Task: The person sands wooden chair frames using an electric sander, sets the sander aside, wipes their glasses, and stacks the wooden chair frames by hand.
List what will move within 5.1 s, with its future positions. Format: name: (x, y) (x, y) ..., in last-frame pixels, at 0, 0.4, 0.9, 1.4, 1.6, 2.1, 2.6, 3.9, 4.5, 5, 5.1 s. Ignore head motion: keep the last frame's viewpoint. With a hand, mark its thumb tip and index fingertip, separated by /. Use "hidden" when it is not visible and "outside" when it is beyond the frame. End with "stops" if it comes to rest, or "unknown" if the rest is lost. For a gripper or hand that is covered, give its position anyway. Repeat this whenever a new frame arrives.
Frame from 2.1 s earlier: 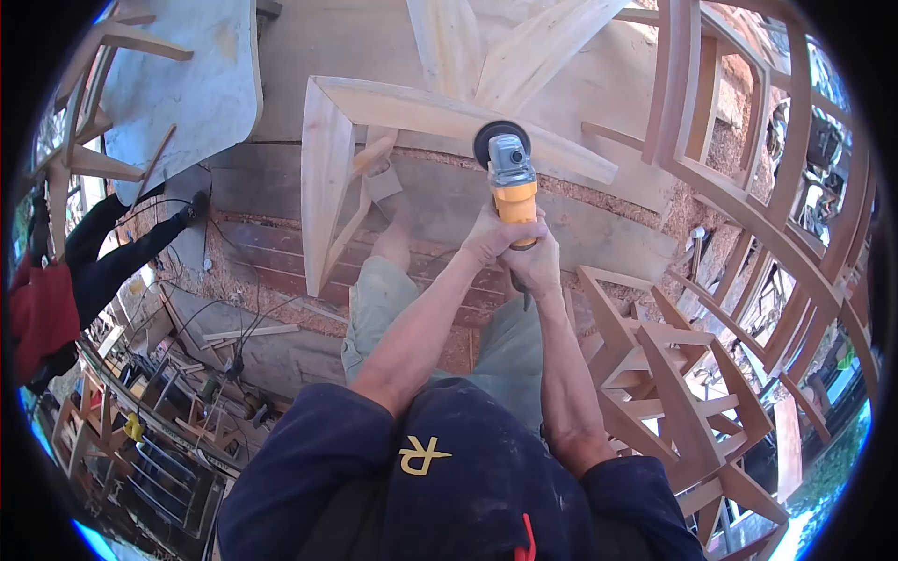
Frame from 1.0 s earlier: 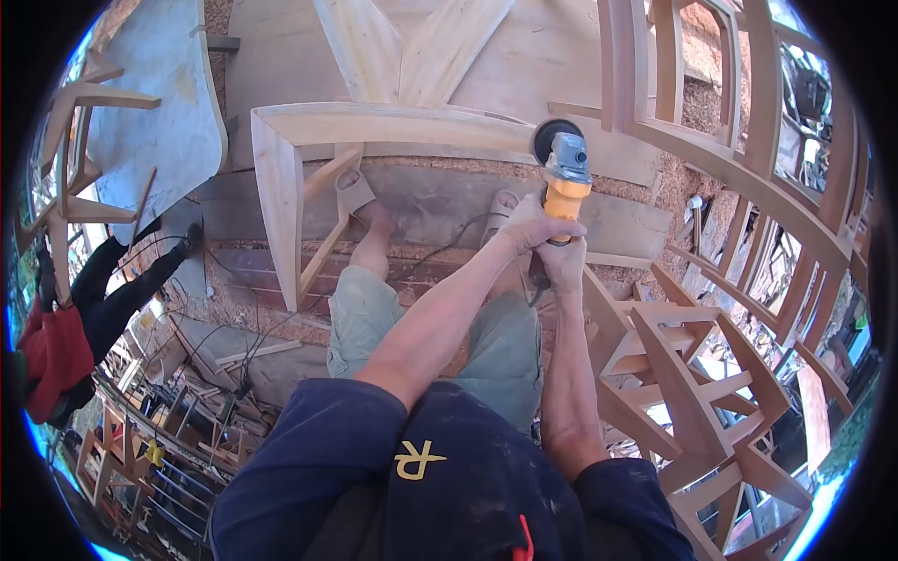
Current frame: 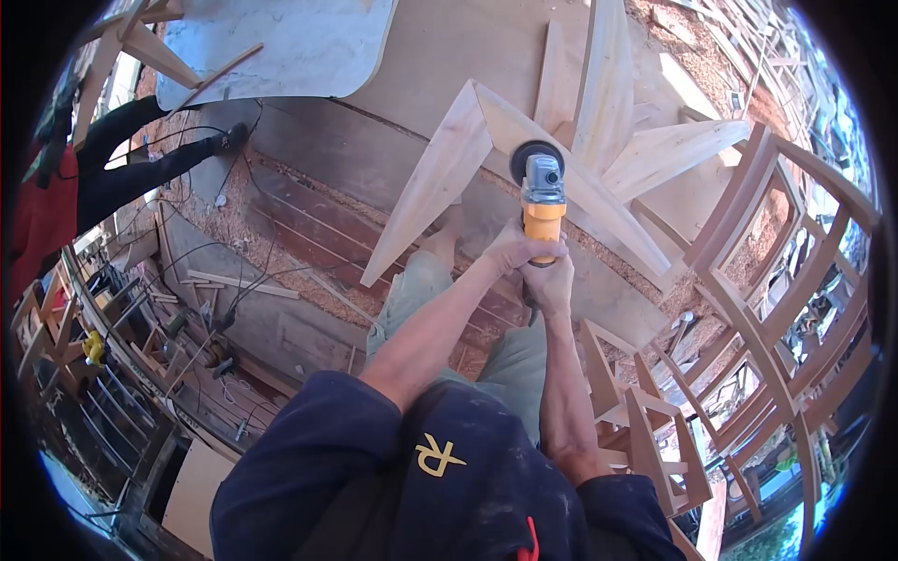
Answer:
yellow electric disc sander: (543, 208) (519, 140) (552, 204) (613, 91) (619, 17) (612, 177) (640, 197) (687, 198) (520, 185) (637, 291) (642, 300)
left hand: (563, 251)/(559, 229) (541, 185)/(537, 173) (574, 241)/(571, 224) (645, 126)/(630, 116) (653, 51)/(628, 40) (634, 211)/(623, 193) (652, 237)/(643, 223) (696, 236)/(686, 217) (552, 230)/(550, 214) (633, 322)/(630, 307) (634, 330)/(631, 315)
right hand: (516, 255)/(538, 235) (492, 200)/(516, 184) (531, 244)/(556, 219) (604, 142)/(616, 138) (611, 64)/(621, 71) (589, 215)/(605, 200) (612, 237)/(627, 219) (658, 233)/(663, 227) (507, 234)/(538, 207) (602, 308)/(617, 297) (608, 315)/(621, 306)

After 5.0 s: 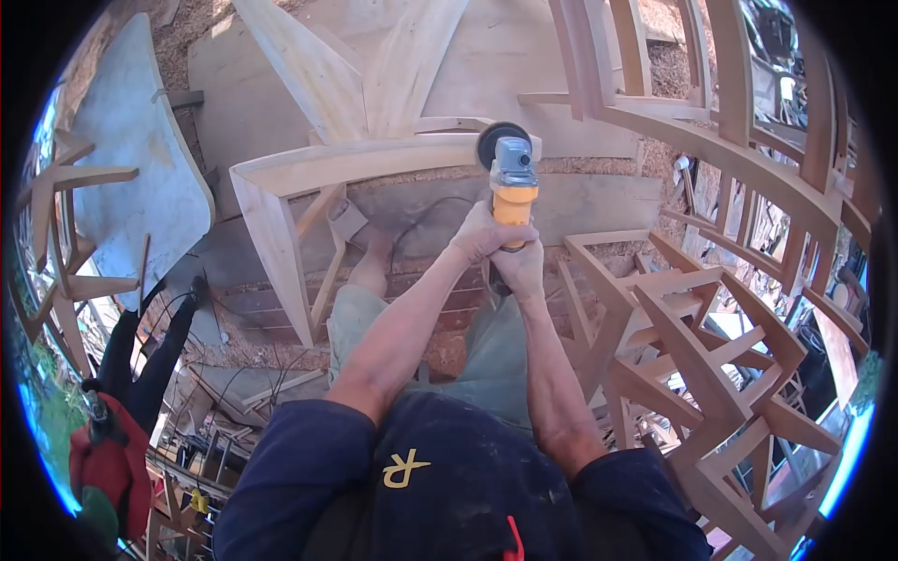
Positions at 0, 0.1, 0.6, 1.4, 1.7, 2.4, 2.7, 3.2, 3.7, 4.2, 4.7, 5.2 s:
yellow electric disc sander: (514, 196) (534, 199) (513, 256) (562, 274) (567, 272) (544, 274) (538, 282) (545, 300) (592, 293) (608, 303) (596, 312) (572, 296)
pale wooden chair frame: (351, 165) (351, 165) (351, 165) (351, 165) (351, 165) (349, 147) (355, 136) (333, 172) (247, 217) (249, 125) (200, 150) (191, 164)
left hand: (527, 233)/(521, 217) (544, 238)/(537, 223) (515, 281)/(521, 271) (553, 283)/(566, 288) (504, 284)/(503, 275) (323, 338)/(289, 331) (327, 327)/(310, 312) (318, 382)/(305, 365) (160, 388)/(157, 361) (108, 303)/(92, 267) (88, 256)/(88, 252) (72, 237)/(74, 241)
right hand: (482, 243)/(501, 217) (500, 244)/(518, 221) (491, 307)/(498, 282) (546, 322)/(538, 315) (553, 311)/(546, 309) (535, 315)/(535, 315) (528, 326)/(532, 322) (536, 346)/(541, 341) (570, 339)/(567, 334) (579, 343)/(576, 334) (564, 354)/(560, 345) (547, 339)/(542, 336)

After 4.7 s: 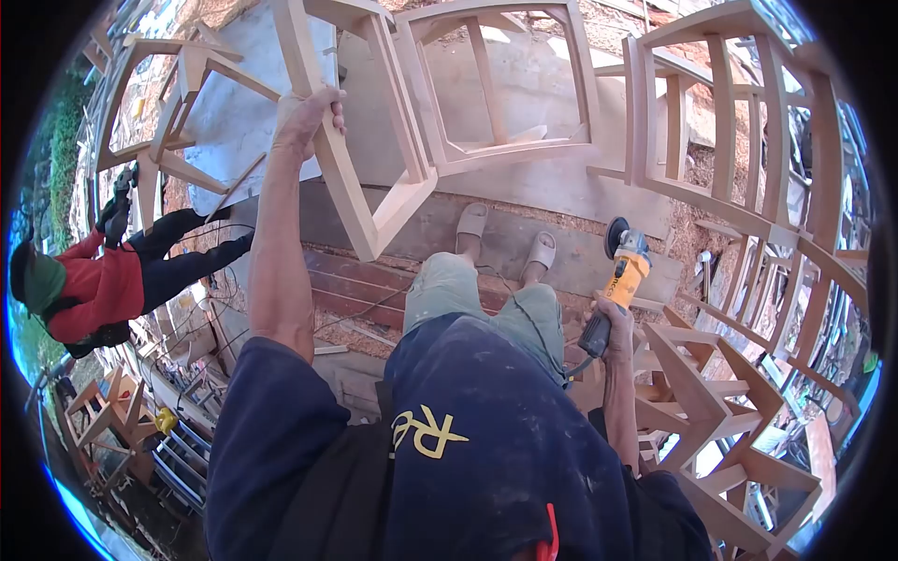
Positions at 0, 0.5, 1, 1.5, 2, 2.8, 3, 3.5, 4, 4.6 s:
yellow electric disc sander: (626, 276) (612, 267) (628, 241) (640, 265) (644, 262) (637, 257) (633, 254) (634, 244) (616, 242) (610, 282)
pale wooden chair frame: (442, 95) (401, 101) (456, 83) (448, 90) (459, 94) (467, 117) (459, 113) (430, 107) (404, 116) (435, 114)
left hand: (343, 92)/(335, 91) (280, 83)/(275, 88) (445, 78)/(402, 57) (559, 126)/(532, 115) (550, 141)/(527, 129) (524, 157)/(501, 149) (521, 158)/(499, 151) (523, 169)/(495, 158) (535, 167)/(504, 158) (580, 183)/(561, 176)
right hand: (603, 300)/(599, 301) (593, 290)/(588, 293) (614, 262)/(608, 267) (630, 279)/(625, 283) (636, 278)/(631, 283) (628, 275)/(623, 279) (625, 270)/(620, 276) (626, 263)/(622, 269) (606, 265)/(603, 271) (591, 306)/(587, 309)

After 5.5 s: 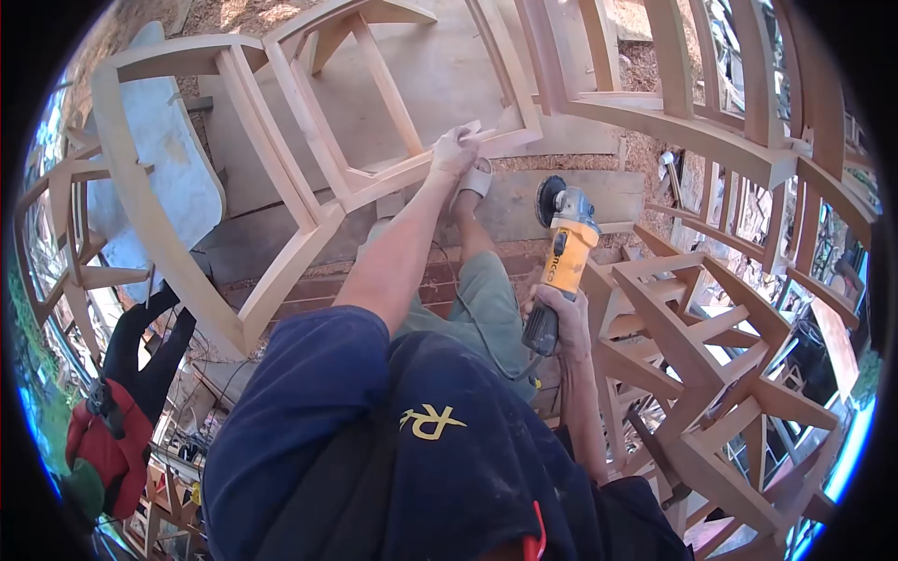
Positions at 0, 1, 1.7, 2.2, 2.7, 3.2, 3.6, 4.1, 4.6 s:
yellow electric disc sander: (567, 252) (436, 336) (341, 463) (292, 499) (272, 524) (265, 526) (282, 532) (288, 532) (289, 528)
pale wooden chair frame: (344, 119) (230, 296) stops
left hand: (479, 141)/(469, 136) (443, 306)/(476, 302) (336, 435)/(333, 416) (284, 481)/(286, 468) (294, 505)/(301, 513) (316, 495)/(330, 507) stops
right hand: (543, 287)/(539, 287) (461, 314)/(459, 320) (382, 431)/(374, 406) (313, 472)/(295, 457) (278, 502)/(271, 494) (264, 505)/(262, 499) (281, 515)/(280, 508) (290, 517)/(285, 507) (273, 507)/(268, 500)

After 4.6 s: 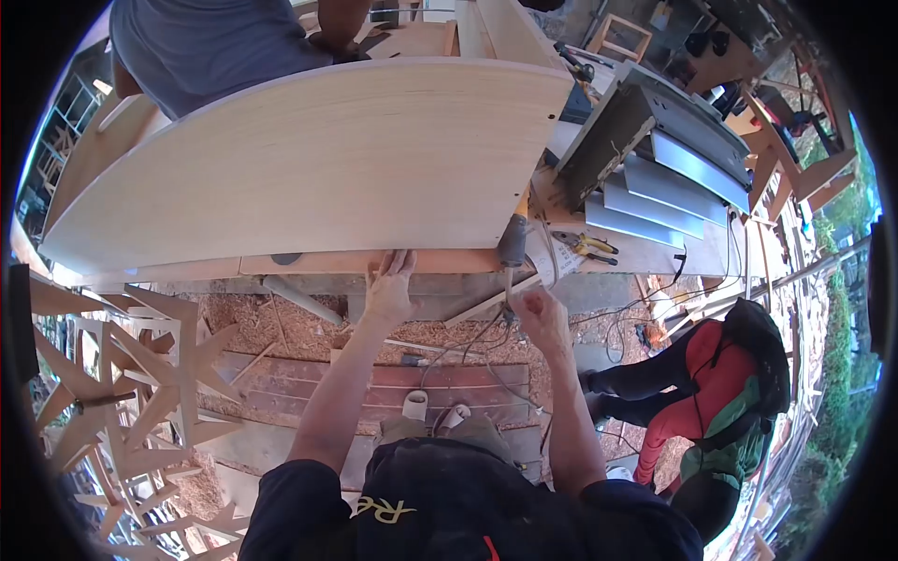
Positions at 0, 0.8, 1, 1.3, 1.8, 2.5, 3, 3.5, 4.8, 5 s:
left hand: (416, 304)/(410, 249) (441, 327)/(417, 300) (408, 384)/(411, 368) (367, 447)/(380, 402) outside unknown
right hand: (513, 299)/(523, 303) (511, 322)/(512, 317) (511, 366)/(469, 356) (408, 508)/(352, 482) (335, 508)/(326, 498) unknown

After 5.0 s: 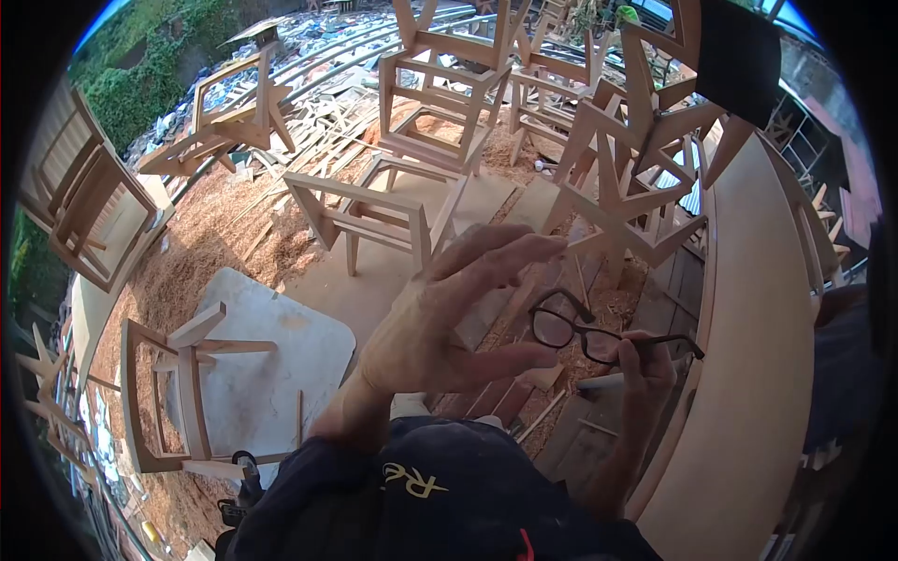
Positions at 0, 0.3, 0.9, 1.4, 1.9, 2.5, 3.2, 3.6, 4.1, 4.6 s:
black-framed eyeglasses: (579, 332) (577, 336) (588, 351) (585, 367) (568, 325) (505, 82) outside outside (552, 4) (556, 3)
left hand: (549, 368)/(555, 269) (533, 324)/(543, 301) (525, 334)/(529, 312) (522, 362)/(521, 346) (504, 321)/(505, 303) (454, 73)/(453, 65) outside outside (521, 3)/outside (526, 1)/outside
right hand: (627, 342)/(626, 335) (634, 341)/(634, 332) (646, 352)/(648, 342) (638, 363)/(640, 351) (624, 316)/(624, 309) (559, 89)/(567, 85) outside outside (590, 14)/(587, 10) (593, 16)/(589, 13)

